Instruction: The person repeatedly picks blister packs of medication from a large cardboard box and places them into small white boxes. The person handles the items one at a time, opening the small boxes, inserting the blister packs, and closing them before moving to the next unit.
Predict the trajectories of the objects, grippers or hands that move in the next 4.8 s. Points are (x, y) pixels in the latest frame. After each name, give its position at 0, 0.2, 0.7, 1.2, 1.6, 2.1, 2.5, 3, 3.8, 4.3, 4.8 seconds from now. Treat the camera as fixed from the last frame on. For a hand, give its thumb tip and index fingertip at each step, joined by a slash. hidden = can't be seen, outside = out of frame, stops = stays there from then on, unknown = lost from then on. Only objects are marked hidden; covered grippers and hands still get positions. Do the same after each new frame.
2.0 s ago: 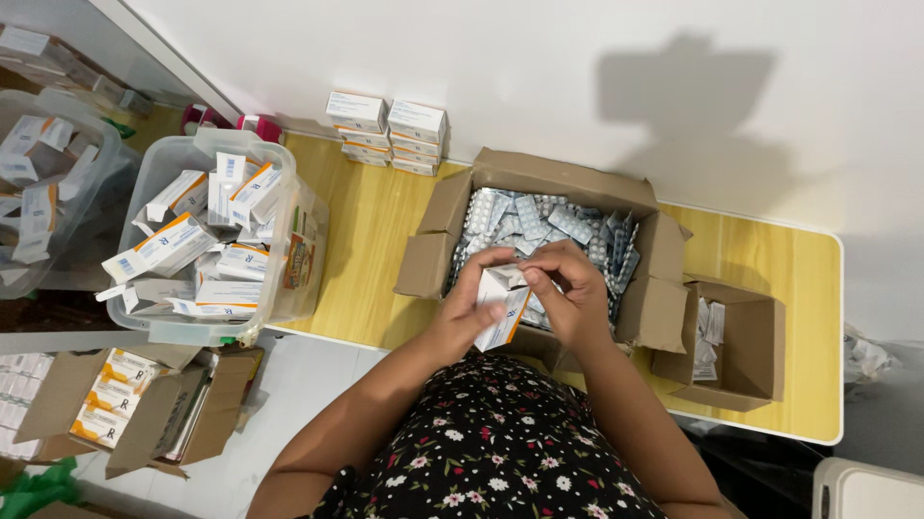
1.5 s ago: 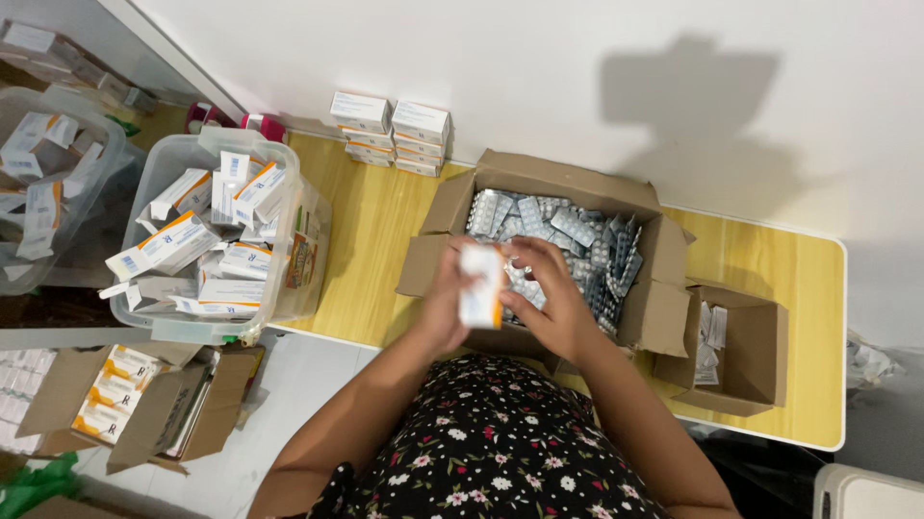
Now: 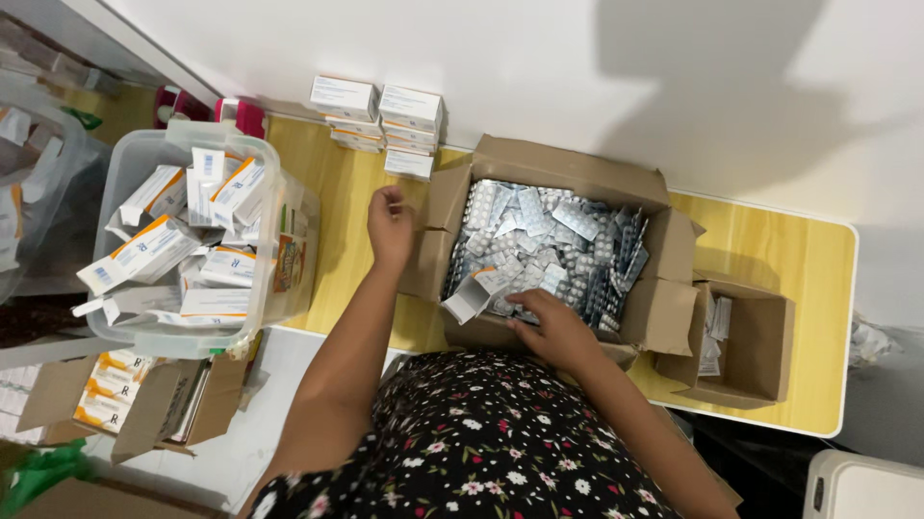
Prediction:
white and orange medicine box: (475, 293) (475, 293) (497, 302) (473, 296) (456, 286) stops
stack of silver blister packs: hidden hidden hidden hidden hidden hidden (572, 258) (582, 253) (570, 277) (551, 271) (554, 273)
left hand: (409, 201)/(402, 188) (445, 266)/(438, 250) (492, 288)/(492, 275) (469, 278)/(476, 269) (484, 266)/(486, 249) (614, 297)/(589, 281) (580, 268)/(566, 270) (593, 260)/(589, 250) (588, 286)/(571, 252) (561, 263)/(544, 242) (564, 269)/(556, 245)
right hand: (512, 326)/(509, 300) (508, 315)/(511, 293) (508, 322)/(514, 312) (725, 329)/(741, 313) (709, 324)/(713, 310) (723, 327)/(732, 318) (722, 317)/(728, 308) (594, 287)/(602, 265) (577, 304)/(581, 282) (582, 310)/(579, 270) (617, 278)/(622, 267)

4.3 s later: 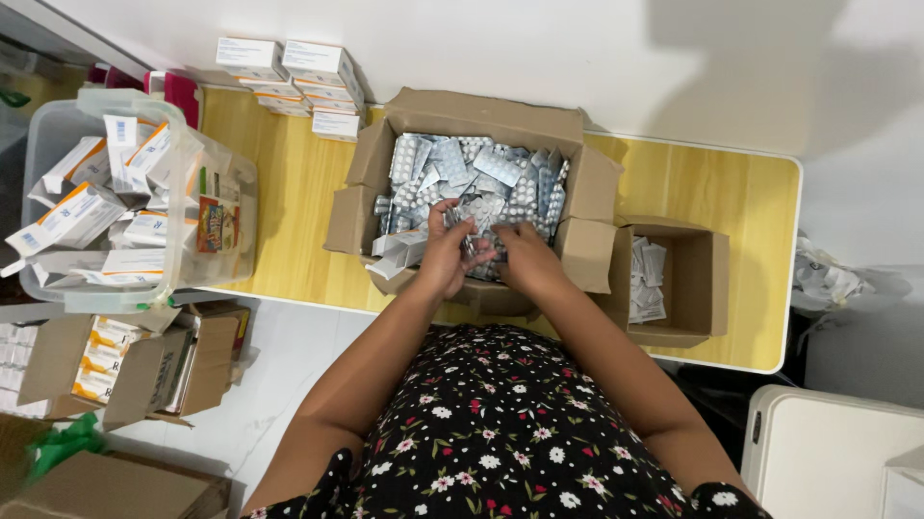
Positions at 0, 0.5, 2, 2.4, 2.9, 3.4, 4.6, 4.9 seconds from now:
stack of silver blister packs: (463, 231) (464, 233) (440, 242) (405, 237) (405, 247) (374, 236) (371, 225) (372, 227)
left hand: (471, 222)/(457, 202) (472, 228)/(465, 204) (443, 229)/(439, 201) (402, 222)/(402, 203) (412, 235)/(417, 209) (386, 236)/(379, 202) (385, 232)/(370, 180) (383, 221)/(384, 187)
right hand: (502, 270)/(496, 229) (519, 233)/(524, 221) (474, 226)/(477, 198) (477, 275)/(480, 241) (417, 232)/(422, 221) (457, 219)/(460, 211) (442, 250)/(447, 204) (389, 269)/(377, 216)

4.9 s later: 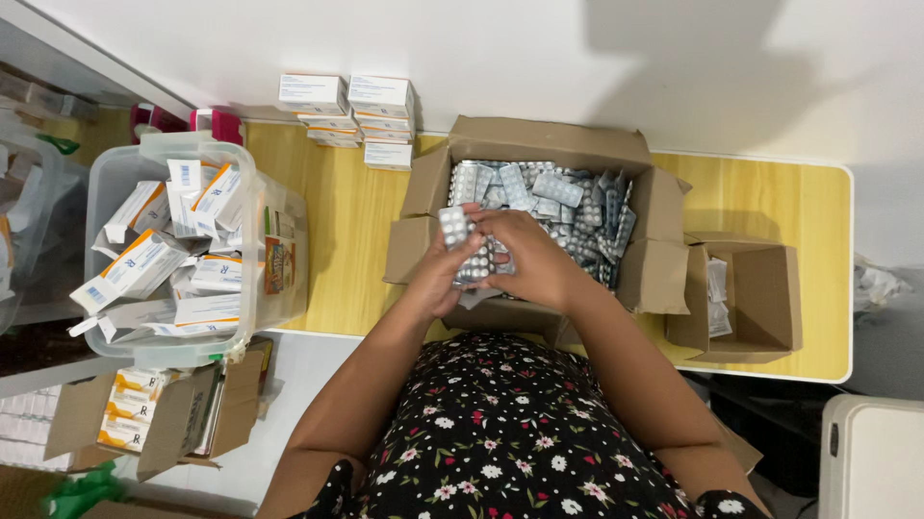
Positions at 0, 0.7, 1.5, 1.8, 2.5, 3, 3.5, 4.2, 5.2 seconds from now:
white and orange medicine box: (481, 294) (481, 294) (481, 294) (481, 294) (481, 294) (481, 294) (473, 280) (466, 267) (486, 271)
stack of silver blister packs: (468, 248) (467, 249) (464, 243) (512, 255) (475, 253) (442, 242) (455, 246) (440, 234) (450, 249)
folded paper leaflet: hidden hidden hidden hidden hidden (772, 272) (478, 226) hidden (473, 237)
left hand: (478, 242)/(474, 208) (476, 244)/(470, 214) (477, 233)/(467, 202) (516, 250)/(516, 222) (481, 242)/(476, 212) (449, 234)/(435, 202) (468, 242)/(455, 210) (461, 240)/(429, 190) (490, 269)/(459, 221)
right hand: (488, 289)/(478, 237) (505, 209)/(507, 197) (537, 216)/(537, 210) (531, 244)/(541, 228) (749, 271)/(762, 275) (782, 273)/(784, 276) (474, 247)/(473, 239) (464, 294)/(462, 261) (495, 295)/(490, 244)

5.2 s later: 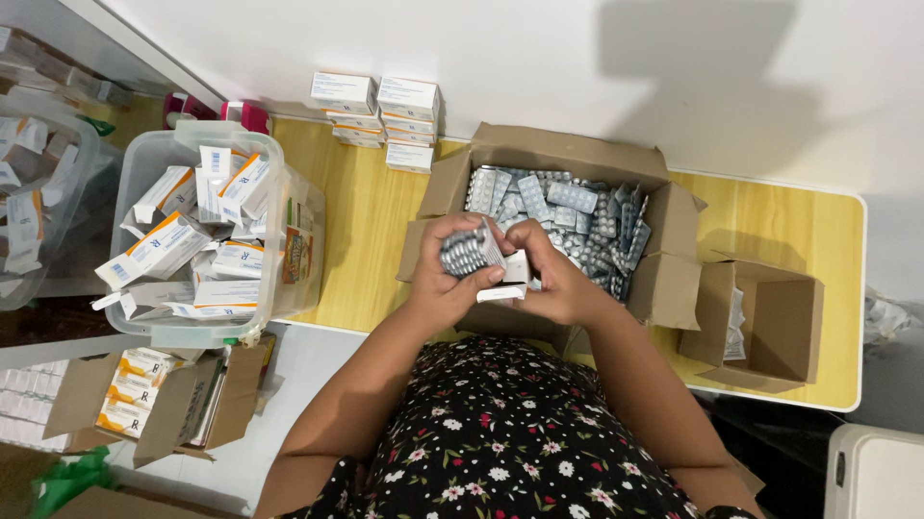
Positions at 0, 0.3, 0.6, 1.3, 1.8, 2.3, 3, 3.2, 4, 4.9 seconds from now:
white and orange medicine box: (510, 275) (507, 291) (513, 289) (518, 289) (513, 297) (509, 307) (512, 319) (514, 323) (516, 314) (502, 305)
stack of silver blister packs: (468, 252) (478, 265) (459, 277) (478, 269) (491, 268) (469, 269) (462, 288) (471, 298) (462, 310) (446, 295)
folded paper leaflet: (491, 242) (500, 255) (485, 264) (505, 259) (519, 261) (500, 260) (497, 278) (507, 288) (492, 294) (469, 272)
left hand: (505, 274)/(478, 225) (508, 286)/(489, 243) (502, 284)/(457, 253) (515, 292)/(492, 249) (521, 295)/(504, 247) (505, 286)/(471, 241) (512, 311)/(468, 270) (523, 317)/(479, 284) (515, 310)/(467, 282) (493, 288)/(449, 259)
right hand: (507, 300)/(505, 250) (505, 307)/(510, 252) (498, 310)/(514, 251) (508, 303)/(525, 260) (496, 316)/(501, 246) (503, 321)/(509, 241) (504, 331)/(504, 226) (499, 342)/(496, 232) (505, 328)/(497, 235) (499, 313)/(505, 278)

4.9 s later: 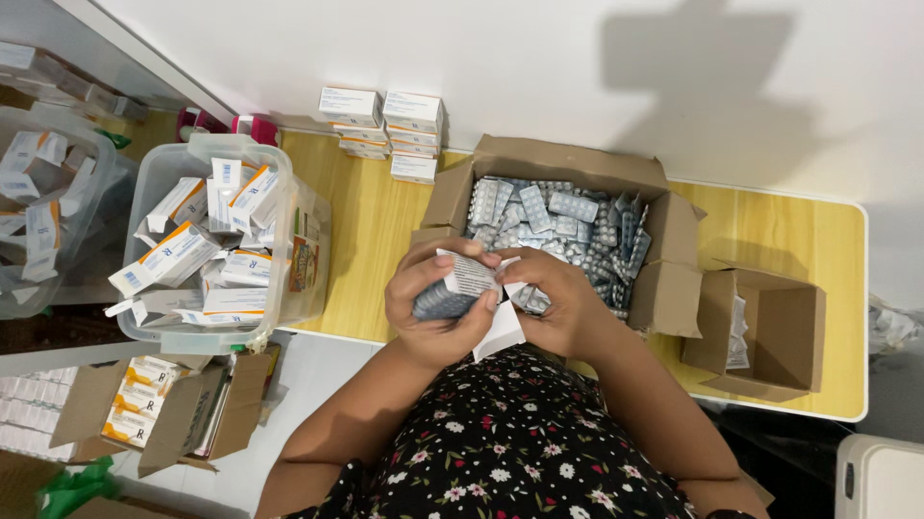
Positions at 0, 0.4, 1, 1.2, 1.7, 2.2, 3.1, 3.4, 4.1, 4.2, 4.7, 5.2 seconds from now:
white and orange medicine box: (502, 308) (515, 296) (538, 261) (540, 265) (539, 268) (529, 275) (477, 275) (468, 246) (365, 174) (355, 166) (367, 167) (367, 167)
stack of silver blister packs: (448, 296) (471, 290) (534, 257) (537, 258) hidden hidden hidden hidden hidden hidden hidden hidden
folded paper leaflet: (469, 274) (500, 275) hidden hidden hidden hidden hidden hidden hidden hidden hidden hidden
left hand: (493, 290)/(450, 260) (515, 305)/(496, 254) (510, 342)/(499, 235) (524, 319)/(471, 233) (524, 302)/(525, 256) (511, 290)/(503, 284) (468, 291)/(478, 259) (462, 244)/(462, 208) (361, 206)/(379, 191) (362, 205)/(378, 181) (509, 217)/(504, 181) (513, 247)/(499, 223)
right hand: (499, 317)/(505, 282) (507, 317)/(531, 245) (528, 295)/(573, 222) (523, 301)/(579, 232) (531, 287)/(545, 234) (551, 278)/(554, 268) (497, 248)/(496, 250) (493, 206)/(472, 219) (537, 249)/(540, 244) (550, 256)/(555, 245) (537, 249)/(532, 236) (562, 263)/(569, 250)

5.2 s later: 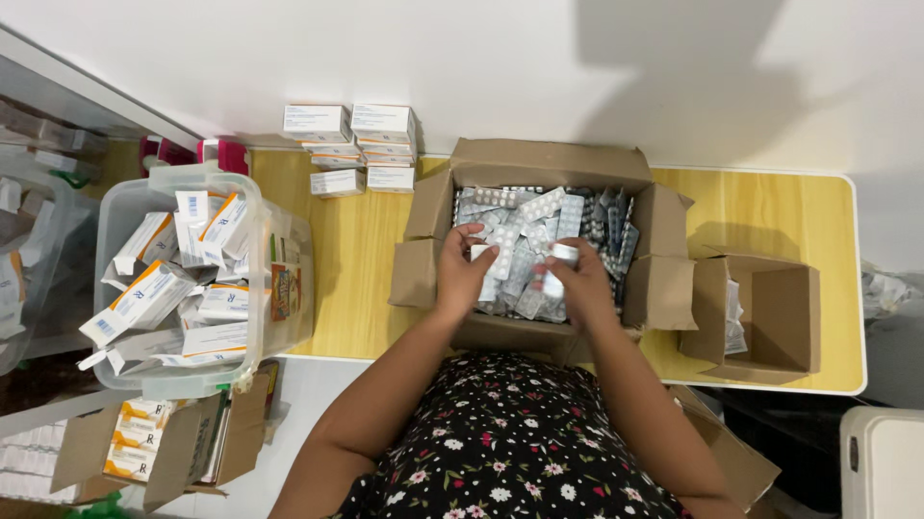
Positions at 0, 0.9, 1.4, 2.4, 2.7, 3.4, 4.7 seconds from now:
stack of silver blister packs: (484, 259) (516, 273) (464, 279) (471, 277) (478, 276) (463, 276) (459, 272)
left hand: (497, 247)/(481, 224) (524, 256)/(495, 228) (465, 260)/(457, 242) (465, 247)/(475, 245) (491, 253)/(489, 246) (466, 255)/(457, 240) (454, 257)/(442, 239)
right hand: (548, 259)/(554, 244) (534, 273)/(524, 252) (519, 277)/(507, 245) (543, 286)/(543, 266) (526, 255)/(526, 254) (524, 289)/(524, 262) (482, 285)/(484, 265)

